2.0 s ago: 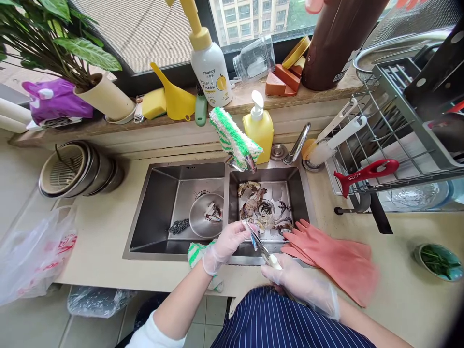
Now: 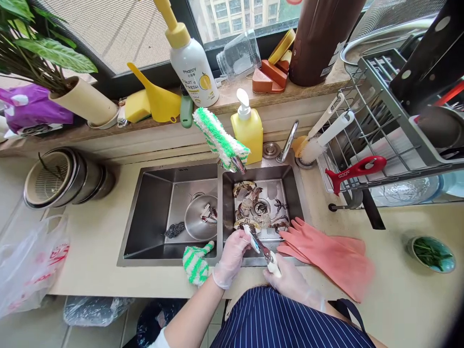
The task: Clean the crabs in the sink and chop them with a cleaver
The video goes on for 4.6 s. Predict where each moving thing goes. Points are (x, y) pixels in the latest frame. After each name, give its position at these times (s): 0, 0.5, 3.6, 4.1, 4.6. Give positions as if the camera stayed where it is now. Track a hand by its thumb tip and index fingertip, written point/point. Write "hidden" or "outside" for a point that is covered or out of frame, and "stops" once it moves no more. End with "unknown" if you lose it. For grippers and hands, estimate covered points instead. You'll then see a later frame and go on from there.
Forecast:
white-handled kitchen scissors: (266, 254) (265, 254) hidden hidden (343, 259)
left hand: (253, 233)/(255, 234) (257, 240)/(257, 244) (240, 242)/(239, 242) (259, 227)/(256, 229) (262, 228)/(259, 230)

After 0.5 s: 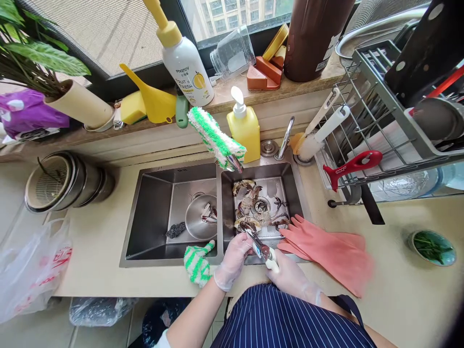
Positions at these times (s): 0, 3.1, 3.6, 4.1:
white-handled kitchen scissors: (265, 252) hidden hidden (342, 255)
left hand: (257, 238)/(256, 242) (240, 241)/(239, 241) (259, 226)/(256, 228) (262, 226)/(259, 228)

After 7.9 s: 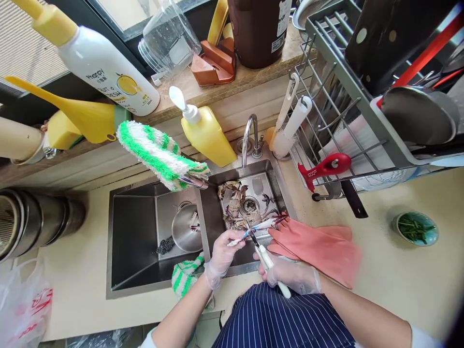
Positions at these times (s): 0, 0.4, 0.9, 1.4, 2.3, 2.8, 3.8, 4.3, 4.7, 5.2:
white-handled kitchen scissors: (258, 247) (259, 243) (263, 241) (264, 249) (259, 252) (259, 249) (260, 257) (263, 255) (265, 249) (259, 242)
blue and white crab claw leg: (245, 235) (238, 225) (234, 230) (234, 237) (235, 238) (233, 236) (241, 253) (244, 252) (236, 246) (244, 254)
left hand: (246, 242)/(242, 239) (239, 224)/(239, 223) (237, 230)/(239, 224) (243, 241)/(244, 231) (246, 245)/(246, 240) (241, 242)/(244, 239) (244, 256)/(247, 263) (246, 257)/(249, 262) (239, 250)/(243, 245) (237, 258)/(240, 246)
right hand: (272, 285)/(258, 263) (268, 280)/(256, 261) (271, 257)/(266, 239) (273, 263)/(265, 247) (272, 275)/(261, 261) (274, 269)/(266, 264) (281, 291)/(261, 272) (278, 287)/(270, 275) (274, 283)/(267, 271) (244, 261)/(250, 255)

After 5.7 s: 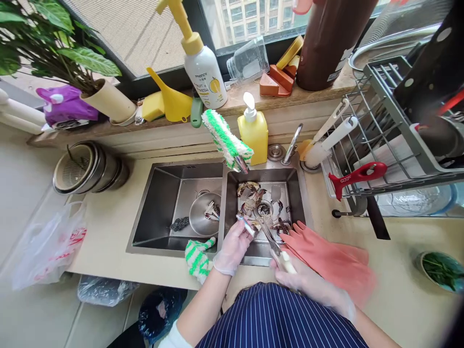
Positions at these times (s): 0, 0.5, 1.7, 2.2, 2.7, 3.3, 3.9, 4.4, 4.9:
white-handled kitchen scissors: (276, 248) (274, 258) (273, 258) (272, 259) (271, 259) (267, 255) stops
right hand: (274, 276)/(270, 269) (278, 286)/(278, 285) (274, 282)/(280, 285) unknown

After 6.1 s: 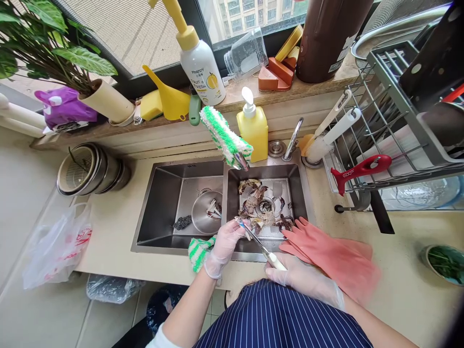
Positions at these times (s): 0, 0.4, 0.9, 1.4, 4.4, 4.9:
white-handled kitchen scissors: (265, 250) (266, 255) (264, 251) (265, 251) (309, 272) (286, 253)
left hand: (250, 226)/(250, 224) (251, 227)/(251, 224) (250, 229)/(252, 226) (251, 229)/(252, 226) (285, 218)/(283, 221) (260, 242)/(260, 244)
right hand: (266, 276)/(275, 276) (263, 278)/(276, 278) (263, 275)/(273, 276) (263, 274)/(272, 274) (300, 292)/(303, 294) (283, 278)/(280, 254)

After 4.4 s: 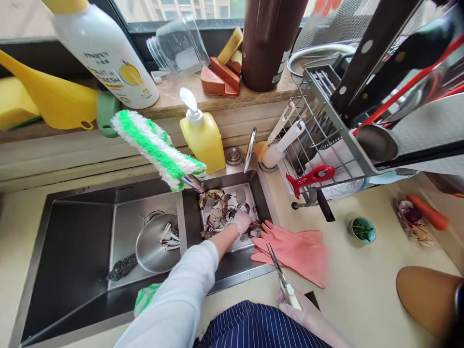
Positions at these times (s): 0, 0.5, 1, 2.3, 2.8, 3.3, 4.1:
white-handled kitchen scissors: (282, 278) (259, 269) (250, 281) hidden (252, 259) (245, 271) (248, 269)
pale crab claw leg: hidden (227, 261) (225, 283) (225, 286) (225, 281) (222, 252) (209, 253)
left hand: (252, 225)/(251, 228) (231, 269)/(231, 269) (230, 299)/(227, 302) (230, 295)/(227, 299) (226, 295)/(223, 296) (231, 259)/(234, 249) (215, 249)/(217, 248)
right hand: (278, 306)/(280, 304) (260, 302)/(253, 272) (258, 322)/(253, 306) unknown

